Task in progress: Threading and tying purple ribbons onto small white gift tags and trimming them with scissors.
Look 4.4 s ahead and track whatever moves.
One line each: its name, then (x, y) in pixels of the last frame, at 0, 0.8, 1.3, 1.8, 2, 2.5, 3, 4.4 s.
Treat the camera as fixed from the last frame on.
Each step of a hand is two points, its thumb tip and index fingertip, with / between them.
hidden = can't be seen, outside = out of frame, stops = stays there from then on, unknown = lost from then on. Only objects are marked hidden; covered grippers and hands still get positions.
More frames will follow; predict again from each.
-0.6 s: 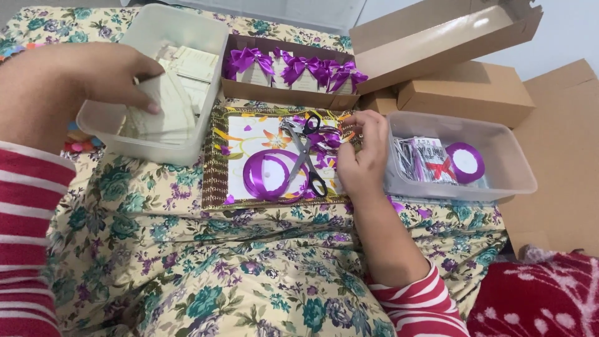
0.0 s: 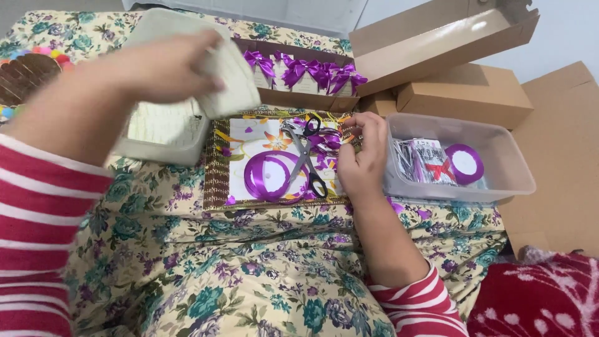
small white gift tag: (231, 80) (253, 119) (293, 86) (302, 72) (297, 70) (291, 56) (305, 81) (310, 101)
small stack of white gift tags: (229, 89) (250, 133) (257, 140) (257, 140) hidden hidden hidden hidden
metal hole punch pliers: (320, 139) (320, 139) (318, 136) (320, 132) (316, 119) (341, 86) (355, 93) (347, 103)
black-handled scissors: (304, 156) (304, 156) (304, 156) (304, 156) (287, 155) stops
left hand: (211, 86)/(216, 39) (243, 116)/(247, 100) (273, 95)/(284, 73) (286, 82)/(296, 65) (283, 81)/(290, 62) (277, 73)/(280, 48) (291, 92)/(293, 71) (319, 105)/(306, 70)
right hand: (350, 149)/(348, 124) (348, 148)/(342, 123) (339, 135)/(329, 122) (338, 140)/(332, 115) (341, 137)/(340, 106) (358, 108)/(345, 107) (346, 106)/(340, 110) (349, 126)/(344, 101)

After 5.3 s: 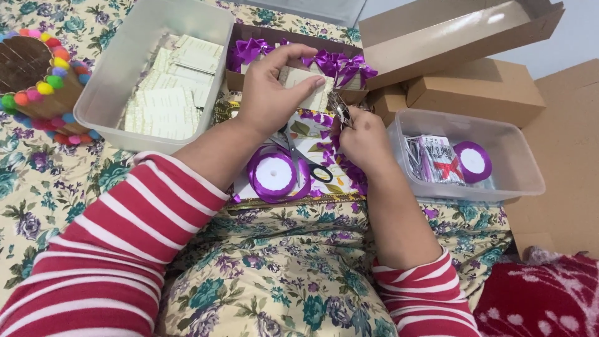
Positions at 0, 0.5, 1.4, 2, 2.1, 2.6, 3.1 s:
small white gift tag: (308, 91) (308, 92) (307, 91) (299, 68) (300, 69) (308, 80) (313, 97)
metal hole punch pliers: (340, 110) (337, 111) (335, 112) (332, 103) (319, 120) (315, 150) (315, 150)
left hand: (317, 82)/(314, 53) (318, 87)/(316, 52) (317, 87)/(314, 51) (295, 74)/(302, 41) (296, 71)/(302, 43) (302, 86)/(302, 63) (306, 96)/(316, 79)
right hand: (353, 135)/(336, 121) (348, 135)/(335, 120) (345, 134)/(338, 127) (331, 122)/(340, 108) (322, 137)/(333, 126) (364, 123)/(351, 110) (347, 120)/(336, 114)

